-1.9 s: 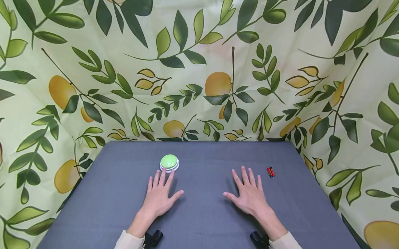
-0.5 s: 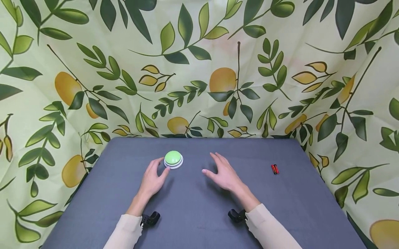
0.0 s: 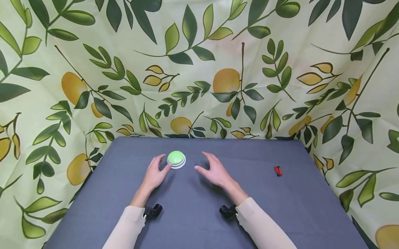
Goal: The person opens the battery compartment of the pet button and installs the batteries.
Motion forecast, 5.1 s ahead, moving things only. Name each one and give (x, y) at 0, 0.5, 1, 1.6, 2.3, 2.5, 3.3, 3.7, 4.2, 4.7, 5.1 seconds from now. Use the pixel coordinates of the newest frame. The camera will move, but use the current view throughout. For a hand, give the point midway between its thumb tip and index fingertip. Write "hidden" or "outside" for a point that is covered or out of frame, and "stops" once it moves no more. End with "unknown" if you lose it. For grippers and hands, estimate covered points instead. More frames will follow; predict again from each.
green and white pet button: (176, 160) (176, 160) (176, 160) (177, 161) (181, 164) (182, 165) (189, 163) (196, 168) (203, 171) (208, 172) (211, 174)
left hand: (169, 160) (170, 158) (173, 157) (175, 161) (179, 165) (180, 165) (187, 165) (194, 168) (200, 172) (206, 172) (209, 172)
right hand: (201, 160) (195, 158) (189, 157) (186, 160) (186, 164) (186, 165) (194, 164) (201, 168) (209, 172) (213, 175) (217, 179)

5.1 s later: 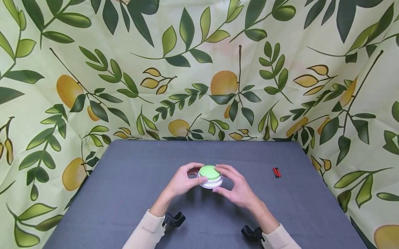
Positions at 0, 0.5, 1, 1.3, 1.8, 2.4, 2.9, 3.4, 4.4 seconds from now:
left hand: (208, 174) (208, 173) (208, 173) (208, 173) (209, 173) (210, 175) (215, 180) (213, 177) (212, 178)
right hand: (216, 181) (221, 177) (223, 174) (223, 174) (222, 175) (226, 171) (223, 173) (224, 171) (216, 181)

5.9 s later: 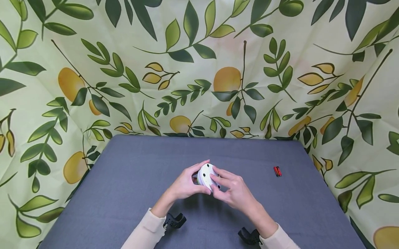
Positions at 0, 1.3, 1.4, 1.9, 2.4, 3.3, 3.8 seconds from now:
white battery cover: (210, 181) (211, 177) (211, 177) (212, 178) (212, 177) (220, 170) (229, 159)
right hand: (213, 183) (214, 180) (214, 180) (213, 181) (213, 180) (224, 173) (234, 162)

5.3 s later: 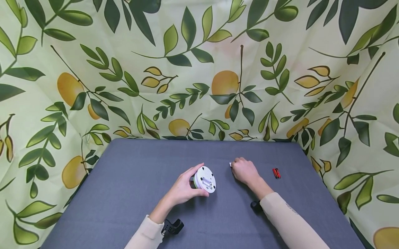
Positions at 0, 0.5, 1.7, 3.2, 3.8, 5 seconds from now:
right hand: (236, 168) (235, 167) (256, 161) (280, 172) (280, 174) (268, 170)

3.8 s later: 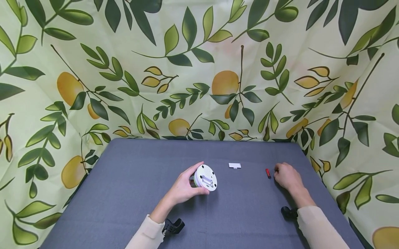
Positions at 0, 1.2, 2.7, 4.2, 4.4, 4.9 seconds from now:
red and black battery: hidden hidden (236, 172) (212, 183) (210, 183) (207, 183)
right hand: (280, 174) (267, 170) (237, 175) (212, 182) (209, 184) (207, 185)

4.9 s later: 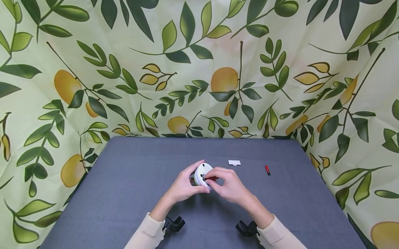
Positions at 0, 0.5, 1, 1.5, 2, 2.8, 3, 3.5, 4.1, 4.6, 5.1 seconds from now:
right hand: (206, 183) (207, 181) (210, 174) (209, 176) (209, 177) (208, 179) (208, 179) (209, 178) (216, 173) (231, 167) (249, 166)

